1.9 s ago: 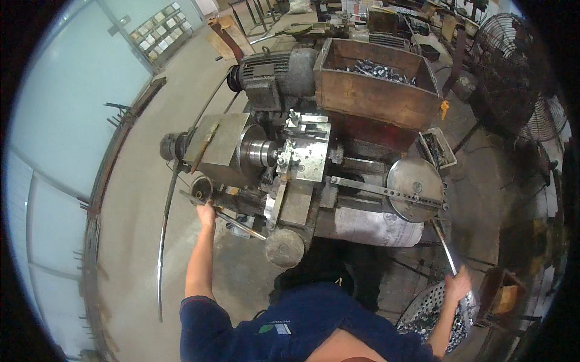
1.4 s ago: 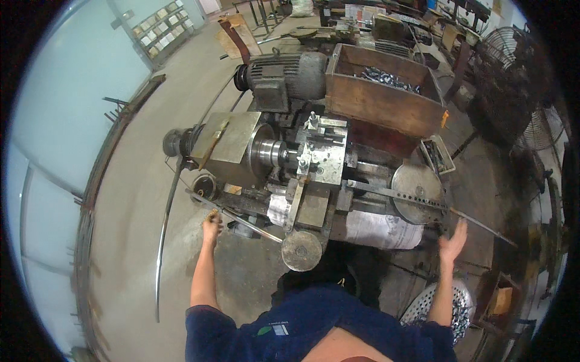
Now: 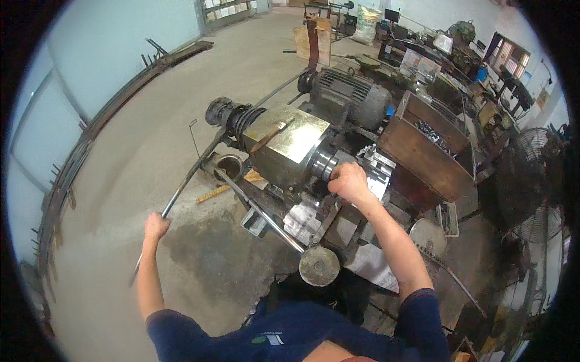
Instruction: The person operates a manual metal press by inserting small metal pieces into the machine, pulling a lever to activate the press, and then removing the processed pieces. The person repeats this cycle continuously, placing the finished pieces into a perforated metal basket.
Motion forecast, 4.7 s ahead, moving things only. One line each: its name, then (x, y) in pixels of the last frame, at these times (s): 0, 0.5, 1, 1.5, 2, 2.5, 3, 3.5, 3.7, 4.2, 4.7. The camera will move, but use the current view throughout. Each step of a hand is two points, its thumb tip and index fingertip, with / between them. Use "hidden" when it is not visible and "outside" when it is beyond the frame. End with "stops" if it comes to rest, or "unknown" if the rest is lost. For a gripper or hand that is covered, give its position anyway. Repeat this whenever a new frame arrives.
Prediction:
long curved steel lever: (181, 187) (179, 181) (210, 179) (215, 163) (210, 161) (205, 155) (212, 157) (204, 150) (207, 148) (213, 160) (213, 172)
small metal piece: (335, 172) (334, 171) (336, 173) (425, 132) hidden hidden hidden hidden hidden hidden hidden
small metal piece: hidden hidden hidden hidden hidden hidden (401, 352) (393, 351) (397, 348) (414, 336) (353, 182)
left hand: (169, 215)/(163, 213) (162, 210)/(159, 212) (197, 237)/(191, 238) (206, 205)/(205, 202) (201, 201)/(200, 197) (202, 195)/(205, 195) (208, 198)/(207, 198) (192, 187)/(196, 191) (194, 190)/(196, 192) (204, 201)/(205, 198) (207, 204)/(208, 202)
right hand: (336, 185)/(336, 180) (334, 184)/(335, 179) (335, 185)/(338, 181) (417, 154)/(419, 139) (446, 235)/(453, 222) (407, 352)/(409, 351) (390, 360)/(393, 358) (388, 357)/(392, 352) (390, 354)/(393, 353) (408, 338)/(411, 338) (361, 213)/(357, 196)

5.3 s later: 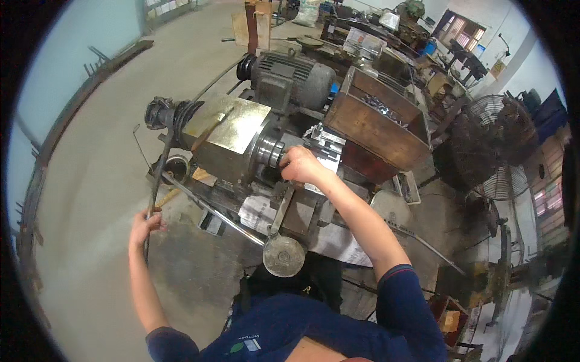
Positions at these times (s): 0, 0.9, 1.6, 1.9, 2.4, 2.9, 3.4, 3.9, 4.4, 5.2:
long curved steel lever: (158, 179) (125, 182) (138, 176) stops
steel feed lever on large disc: (437, 252) (437, 252) (437, 252) (441, 255) (430, 265) (396, 280) (403, 276) (437, 258) stops
left hand: (159, 213)/(160, 211) (103, 222)/(102, 221) (204, 228)/(199, 218) (194, 217)/(191, 209) (185, 180)/(182, 183) (186, 185)/(181, 183) (182, 187)/(180, 185) (183, 194)/(183, 196) (212, 219)/(206, 221) (131, 203)/(126, 194)
right hand: (289, 172)/(286, 165) (282, 163)/(287, 161) (392, 231)/(391, 224) (416, 250)/(424, 237) (423, 264)/(427, 260) (392, 295)/(396, 293) (400, 287)/(410, 277) (410, 258)/(426, 245) (380, 279)/(383, 271) (299, 174)/(296, 160)

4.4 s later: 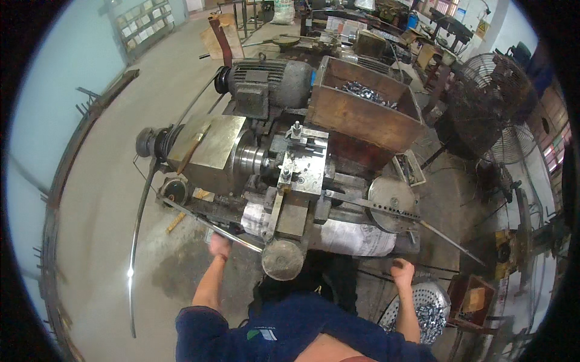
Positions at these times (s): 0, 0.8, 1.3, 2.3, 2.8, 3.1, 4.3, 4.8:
long curved steel lever: (142, 201) (142, 201) (135, 197) (157, 193) (148, 186) (150, 186) (157, 204) (158, 205)
small metal piece: (270, 163) (270, 163) (261, 163) (364, 89) hidden hidden hidden hidden
small metal piece: hidden hidden hidden hidden hidden (424, 309) (421, 256) (278, 161)
left hand: (220, 233)/(215, 236) (138, 231)/(132, 223) (125, 240)/(120, 243) (159, 237)/(160, 232) (162, 227)/(162, 226) (167, 222)/(167, 222) (161, 238)/(164, 234) (165, 236)/(166, 234)
right hand: (394, 267)/(397, 259) (285, 177)/(280, 164) (265, 180)/(266, 172) (359, 124)/(359, 102) (444, 276)/(449, 272) (425, 311)/(427, 312) (415, 270)/(416, 262) (282, 182)/(282, 175)

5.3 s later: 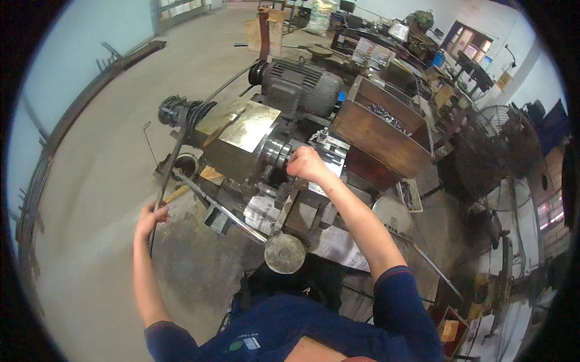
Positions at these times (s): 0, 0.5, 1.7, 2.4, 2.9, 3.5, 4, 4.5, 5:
long curved steel lever: (167, 176) (163, 186) (150, 167) (150, 167) (150, 167) (150, 167) (150, 167) (150, 167) (148, 174)
steel feed lever on large disc: (437, 270) (437, 270) (443, 274) (417, 292) (395, 291) (438, 272) stops
left hand: (165, 209)/(164, 205) (156, 243)/(148, 239) (199, 215)/(197, 209) (199, 180)/(200, 182) (193, 179)/(195, 183) (199, 180)/(200, 186) (213, 219)/(204, 216) (212, 225)/(205, 216) (133, 213)/(127, 206)
right hand: (293, 168)/(293, 165) (296, 155)/(299, 156) (424, 257)/(426, 249) (413, 295)/(419, 293) (389, 307)/(394, 306) (428, 271)/(441, 262) (385, 285)/(392, 277) (403, 255)/(408, 244) (297, 170)/(298, 163)

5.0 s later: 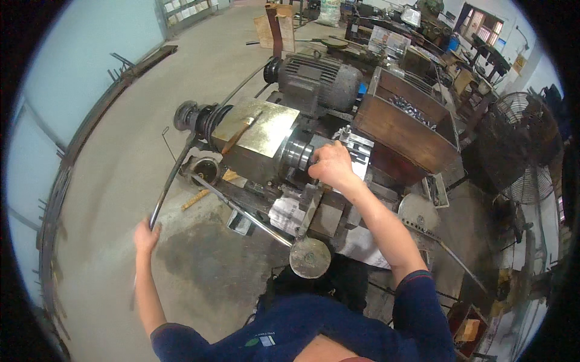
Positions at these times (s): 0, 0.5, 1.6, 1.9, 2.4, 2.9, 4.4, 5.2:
long curved steel lever: (169, 183) (165, 166) (194, 173) (194, 173) (194, 173) (194, 173) (194, 173) (172, 185)
small metal piece: (314, 158) (306, 158) (409, 104) hidden hidden hidden hidden hidden
small metal piece: hidden hidden hidden hidden (418, 327) (413, 321) (316, 159) (320, 155)
left hand: (156, 223)/(149, 216) (139, 212)/(135, 215) (216, 209)/(212, 198) (268, 219)/(269, 209) (270, 211)/(269, 206) (271, 210)/(268, 203) (171, 239)/(165, 229) (156, 236)/(152, 234)
right hand: (319, 171)/(320, 163) (311, 171)/(312, 167) (408, 138)/(411, 115) (453, 258)/(459, 247) (407, 332)/(410, 331) (407, 327)/(410, 328) (325, 180)/(321, 171) (315, 164)/(319, 160)

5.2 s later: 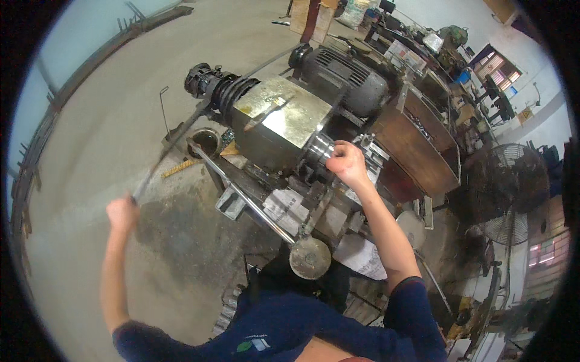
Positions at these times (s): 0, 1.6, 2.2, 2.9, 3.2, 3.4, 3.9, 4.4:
long curved steel lever: (168, 151) (199, 152) (199, 152) (199, 152) (199, 152) (199, 152) (199, 152) (185, 145)
steel feed lever on large disc: (437, 285) (419, 295) (397, 298) (440, 282) stops
left hand: (135, 206)/(131, 202) (216, 163)/(214, 166) (211, 161)/(209, 163) (210, 161)/(211, 170) (218, 197)/(211, 191) (224, 203)/(215, 199) (222, 205)/(215, 201) (142, 182)/(136, 174)
right hand: (330, 161)/(333, 158) (414, 299)/(419, 297) (387, 313)/(391, 310) (422, 277)/(437, 268) (389, 293)/(399, 284) (381, 294)/(385, 286) (407, 266)/(412, 255) (333, 172)/(335, 167)

